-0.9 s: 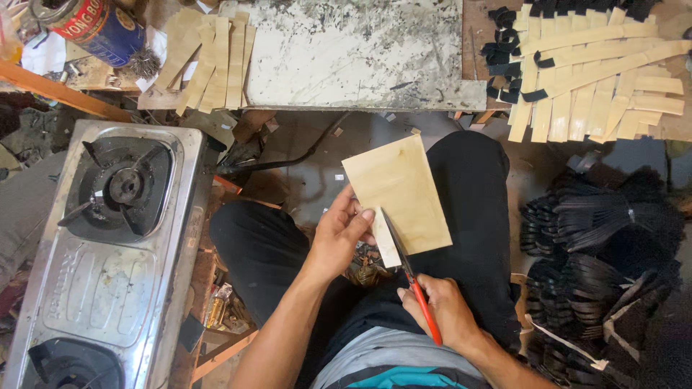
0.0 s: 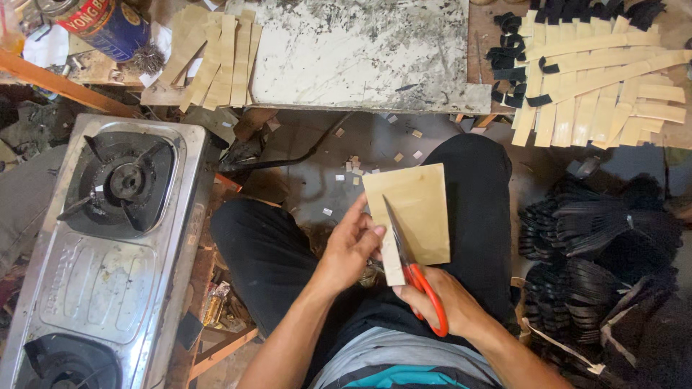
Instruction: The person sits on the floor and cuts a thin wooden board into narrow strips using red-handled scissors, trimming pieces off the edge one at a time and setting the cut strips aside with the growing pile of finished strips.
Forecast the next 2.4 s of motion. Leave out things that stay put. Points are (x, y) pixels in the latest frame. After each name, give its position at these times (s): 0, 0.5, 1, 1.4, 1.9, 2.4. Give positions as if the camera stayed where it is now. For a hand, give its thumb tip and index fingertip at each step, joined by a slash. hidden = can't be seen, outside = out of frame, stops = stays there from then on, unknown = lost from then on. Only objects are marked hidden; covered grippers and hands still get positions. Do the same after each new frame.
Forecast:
red-handled scissors: (410, 270) (405, 269) (407, 273) (415, 278) (431, 286) (428, 274)
thin tan rectangular board: (408, 217) (406, 219) (409, 222) (396, 216) (414, 230) (431, 238)
left hand: (380, 229)/(369, 189) (379, 231)/(370, 188) (372, 213)/(359, 168) (362, 208)/(357, 173) (376, 215)/(374, 182) (396, 228)/(395, 193)
right hand: (400, 290)/(408, 297) (392, 287)/(388, 276) (397, 294)/(402, 290) (406, 298)/(412, 309) (425, 309)/(435, 320) (421, 289)/(420, 290)

